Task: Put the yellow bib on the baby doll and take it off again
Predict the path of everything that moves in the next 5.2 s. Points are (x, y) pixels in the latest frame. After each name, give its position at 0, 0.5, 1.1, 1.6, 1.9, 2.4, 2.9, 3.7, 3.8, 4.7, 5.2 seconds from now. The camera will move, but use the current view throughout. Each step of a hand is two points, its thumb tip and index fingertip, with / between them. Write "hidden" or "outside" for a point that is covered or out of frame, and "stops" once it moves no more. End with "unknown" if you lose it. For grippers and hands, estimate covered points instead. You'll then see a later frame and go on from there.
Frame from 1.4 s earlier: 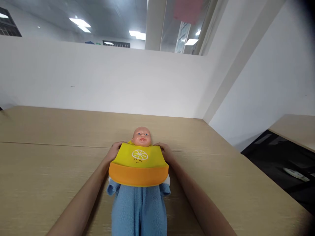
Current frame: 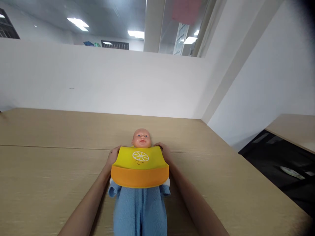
yellow bib with orange pocket: (140, 167) (140, 165) (142, 172) (141, 172) (142, 176) stops
baby doll in blue overalls: (141, 190) (141, 190) (141, 190) (141, 190) (141, 190) (141, 190) (139, 200) stops
left hand: (124, 154)/(128, 151) (120, 167)/(120, 156) (112, 180)/(114, 166) (114, 186)/(112, 168) (114, 191)/(116, 177) (109, 220)/(113, 204) outside outside outside outside outside
right hand: (156, 149)/(154, 147) (160, 160)/(161, 157) (168, 177)/(167, 162) (168, 181)/(167, 166) (163, 189)/(163, 172) (165, 196)/(166, 181) outside outside outside outside outside

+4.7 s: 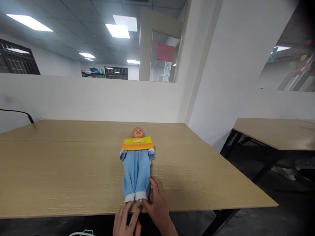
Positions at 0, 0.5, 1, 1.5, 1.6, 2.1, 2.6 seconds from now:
left hand: (133, 215)/(140, 206) (134, 212)/(139, 199) (137, 203)/(141, 198) (134, 206)/(141, 201) (132, 204)/(136, 201) (114, 166)/(116, 166) (116, 146)/(119, 147)
right hand: (149, 197)/(149, 177) (147, 197)/(149, 178) (147, 197)/(148, 178) (147, 198)/(148, 178) (148, 198)/(148, 179) (157, 164)/(156, 165) (156, 144)/(154, 147)

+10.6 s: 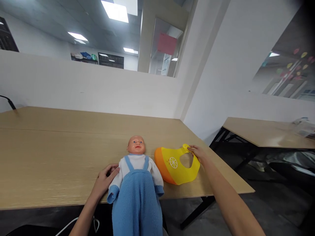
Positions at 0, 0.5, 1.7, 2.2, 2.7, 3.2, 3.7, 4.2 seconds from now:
baby doll in blue overalls: (137, 189) (137, 189) (137, 186) (136, 182) (137, 163) (137, 153) (137, 149) (136, 146)
right hand: (187, 148)/(188, 147) (198, 156)/(198, 153) (146, 141)/(139, 146) (146, 136)/(136, 140) (147, 129)/(138, 132) (145, 124)/(137, 127) (143, 122)/(136, 126) (147, 128)/(145, 132)

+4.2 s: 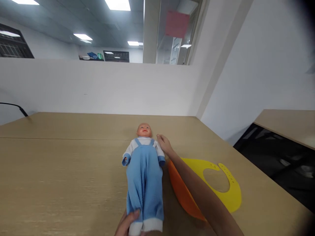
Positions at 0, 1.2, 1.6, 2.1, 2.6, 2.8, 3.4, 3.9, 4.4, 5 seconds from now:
baby doll in blue overalls: (144, 164) (144, 172) stops
left hand: (139, 208)/(141, 205) outside outside outside (132, 235)/(131, 224) (131, 226)/(130, 219) (128, 222)/(128, 210) (128, 229)/(130, 211) (122, 161)/(126, 153) (123, 161)/(125, 158)
right hand: (157, 135)/(155, 138) (152, 227)/(155, 209) (156, 231)/(153, 213) (156, 233)/(151, 218) outside/(160, 216) outside/(167, 221) (270, 218)/(271, 214) (249, 211)/(252, 211) (230, 191)/(229, 186) (231, 191)/(228, 186)

